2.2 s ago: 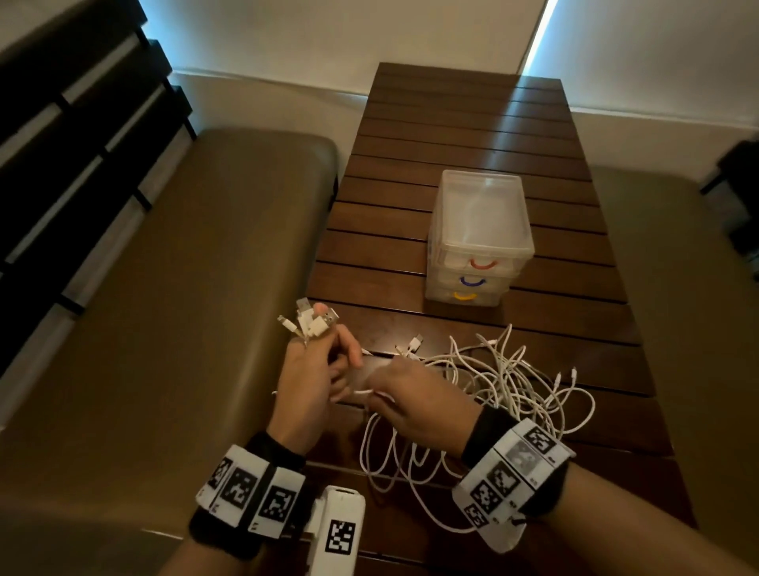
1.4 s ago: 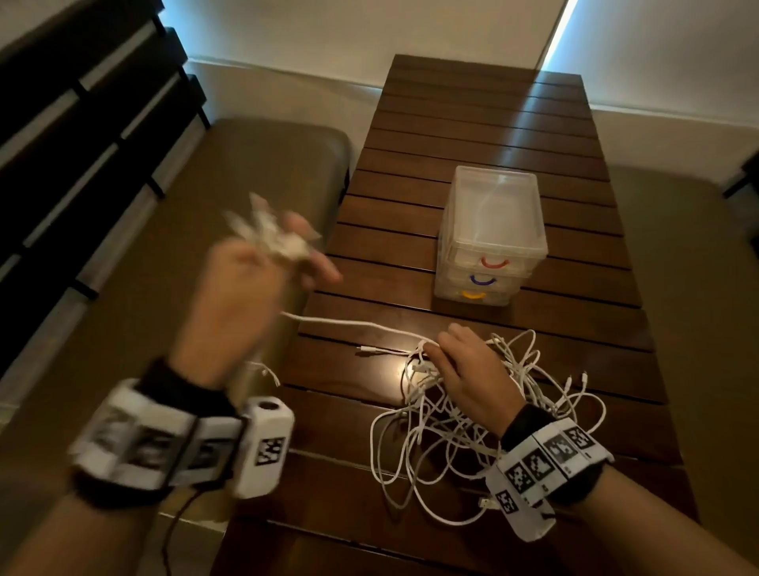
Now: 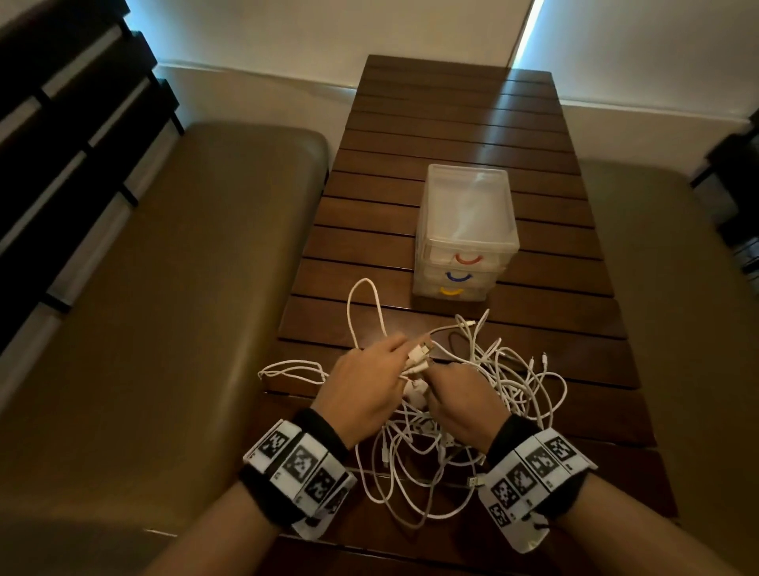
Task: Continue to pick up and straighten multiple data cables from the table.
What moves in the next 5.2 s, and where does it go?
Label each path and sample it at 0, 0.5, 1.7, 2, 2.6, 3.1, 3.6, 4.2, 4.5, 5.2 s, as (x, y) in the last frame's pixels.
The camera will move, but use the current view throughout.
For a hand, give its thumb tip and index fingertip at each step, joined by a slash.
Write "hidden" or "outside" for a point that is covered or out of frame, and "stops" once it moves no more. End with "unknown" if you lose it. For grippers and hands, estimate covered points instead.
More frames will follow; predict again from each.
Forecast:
bundle of white data cables: (413, 362) (309, 272) (309, 277) (399, 344) (329, 299) (334, 307) (426, 377) (317, 314) (203, 291) (427, 378)
tangled pile of white cables: (451, 416) (448, 420) (443, 412) (443, 411) (440, 407) (442, 408) (448, 411) (444, 401) (451, 404) (454, 413)
left hand: (408, 364)/(430, 341) (303, 274)/(321, 269) (306, 285)/(319, 282) (390, 351)/(410, 304) (323, 309)/(351, 311) (324, 306)/(346, 267) (403, 384)/(429, 361) (308, 324)/(326, 311) (210, 301)/(220, 293) (414, 377)/(421, 369)
right hand: (416, 376)/(406, 368) (433, 366)/(442, 384) (438, 367)/(443, 383) (425, 363)/(429, 378) (432, 367)/(449, 388) (428, 382)/(444, 397) (430, 397)/(432, 397) (440, 372)/(456, 390) (439, 378)/(456, 394) (433, 381)/(439, 388)

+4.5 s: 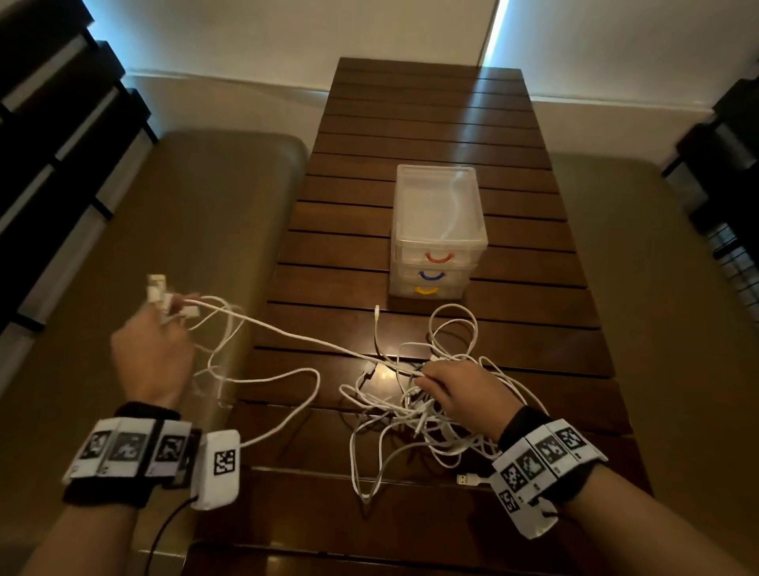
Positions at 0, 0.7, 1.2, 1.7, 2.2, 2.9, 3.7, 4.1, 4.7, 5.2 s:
bundle of white data cables: (168, 303) (401, 379) (266, 290) (296, 295) (382, 365) (292, 321) (418, 381) (412, 369) (403, 366) (406, 375)
left hand: (176, 313)/(187, 304) (389, 379)/(396, 370) (260, 292)/(279, 300) (280, 293)/(297, 256) (374, 362)/(380, 354) (281, 328)/(301, 329) (401, 384)/(423, 361) (407, 377)/(401, 387) (408, 377)/(402, 389) (406, 391)/(406, 398)
right hand: (414, 378)/(432, 393) (408, 381)/(414, 388) (424, 378)/(439, 391) (416, 388)/(434, 401) (416, 380)/(434, 397) (411, 387)/(408, 369) (434, 413)/(438, 405) (436, 418)/(437, 418) (413, 390)/(411, 380) (405, 403)/(418, 410)

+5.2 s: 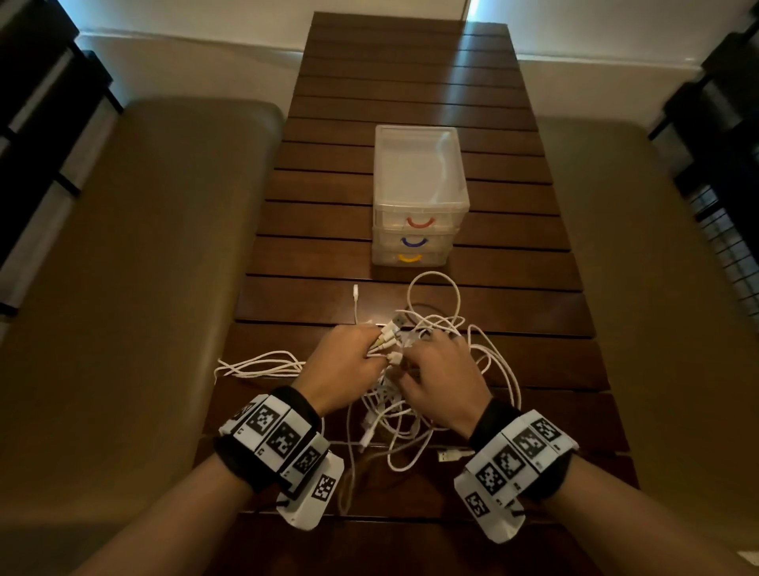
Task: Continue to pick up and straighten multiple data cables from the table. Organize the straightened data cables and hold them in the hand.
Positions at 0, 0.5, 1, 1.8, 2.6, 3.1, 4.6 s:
bundle of white data cables: (388, 341) (320, 310) (116, 282) outside (52, 285) (107, 277) (158, 255)
tangled pile of white cables: (421, 378) (406, 386) (412, 377) (431, 360) stops
left hand: (389, 356)/(388, 364) (320, 322)/(335, 324) (143, 289)/(153, 290) outside (31, 261)/(86, 296) (141, 256)/(96, 316) (189, 234)/(237, 263)
right hand: (388, 368)/(401, 376) (387, 385)/(395, 379) (349, 355)/(359, 346) (156, 427)/(134, 387) (109, 403)/(109, 389) (158, 370)/(187, 387) (203, 320)/(216, 348)

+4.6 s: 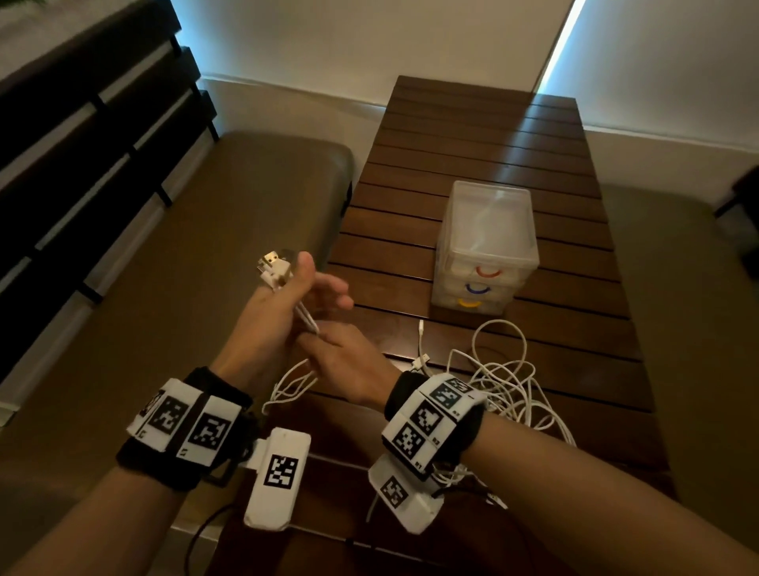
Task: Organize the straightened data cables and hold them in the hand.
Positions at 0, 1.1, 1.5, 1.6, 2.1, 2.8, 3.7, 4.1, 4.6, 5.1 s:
bundle of white data cables: (277, 273) (341, 304) (349, 337) (352, 331) (342, 293) (340, 279) (330, 285) (408, 357) (374, 297) (300, 259)
tangled pile of white cables: (498, 398) (498, 398) (498, 398) (498, 398) (463, 430) (461, 435) (459, 436) (448, 440) (455, 430) (458, 420)
left hand: (312, 259)/(339, 288) (356, 285)/(386, 302) (374, 318)/(406, 346) (369, 314)/(402, 353) (360, 274)/(375, 325) (343, 289)/(366, 289) (323, 286)/(344, 278) (406, 356)/(435, 308) (365, 295)/(376, 298) (296, 262)/(307, 257)
right hand: (298, 333)/(304, 360) (408, 339)/(403, 344) (387, 378)/(379, 371) (389, 383)/(393, 393) (445, 368)/(467, 390) (468, 351)/(481, 377) (455, 349)/(470, 374) (427, 352)/(441, 373) (443, 344)/(457, 365) (458, 346)/(464, 362)

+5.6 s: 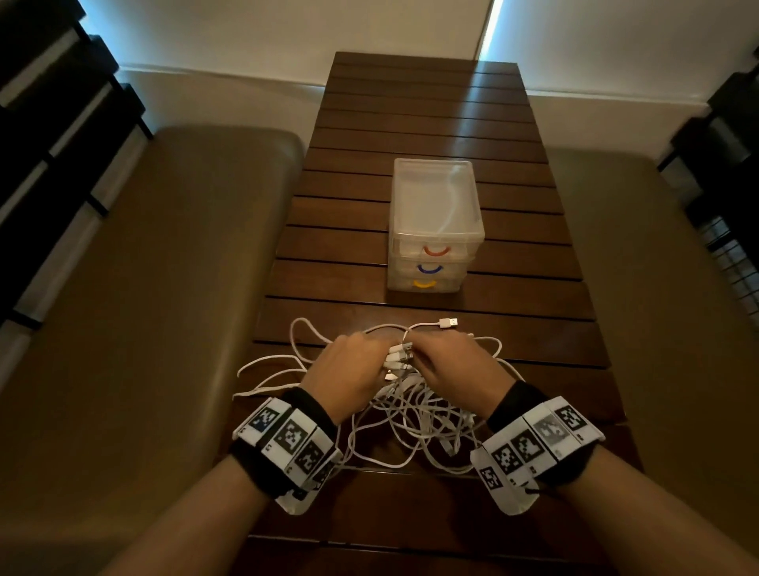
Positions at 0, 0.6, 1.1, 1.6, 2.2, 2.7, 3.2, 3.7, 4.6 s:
bundle of white data cables: (397, 360) (305, 297) (284, 307) (141, 323) (141, 320) (195, 333) (218, 327) (310, 322) (226, 277)
tangled pile of white cables: (421, 413) (413, 411) (407, 388) (407, 388) (407, 388) (419, 391) (415, 386) (422, 394) (417, 396)
left hand: (384, 356)/(403, 343) (293, 304)/(316, 303) (292, 313)/(317, 311) (131, 342)/(171, 308) (135, 301)/(166, 292) (199, 310)/(231, 315) (232, 304)/(260, 337) (345, 310)/(356, 322) (256, 267)/(278, 281)
right hand: (406, 351)/(400, 351) (428, 336)/(429, 352) (316, 351)/(322, 340) (272, 377)/(259, 348) (330, 390)/(329, 385) (332, 390)/(362, 411) (345, 360)/(338, 363) (339, 349)/(329, 337) (350, 361)/(370, 393)

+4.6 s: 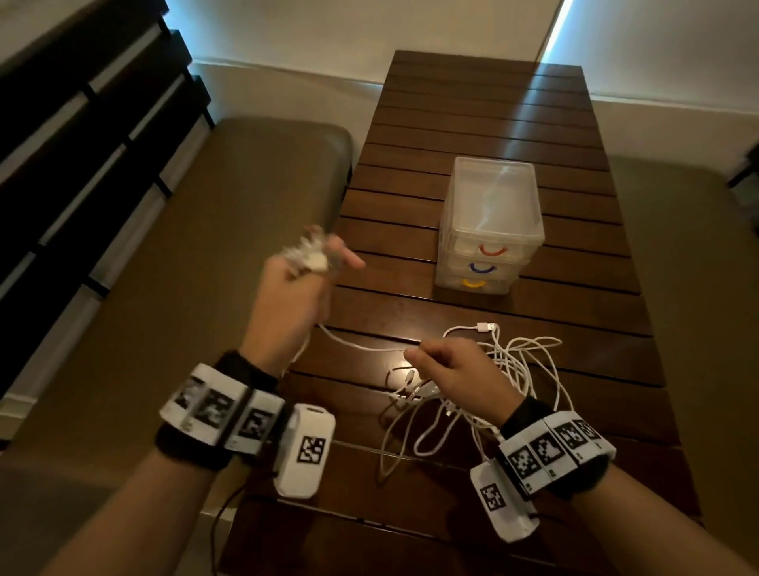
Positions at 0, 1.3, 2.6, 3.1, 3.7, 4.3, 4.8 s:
bundle of white data cables: (308, 257) (407, 344) (408, 363) (344, 297) (414, 346) (309, 269) (412, 349)
tangled pile of white cables: (480, 386) (481, 393) (468, 404) (457, 407) (451, 414) (442, 408) (447, 413)
left hand: (334, 249)/(354, 265) (393, 346)/(436, 322) (401, 361)/(405, 373) (337, 303)/(363, 280) (408, 345)/(415, 353) (313, 271)/(332, 268) (406, 357)/(433, 301)
right hand: (406, 350)/(424, 382) (415, 342)/(421, 377) (416, 362)/(435, 386) (437, 340)/(440, 364) (426, 343)/(432, 368) (442, 344)/(447, 369) (430, 330)/(434, 351)

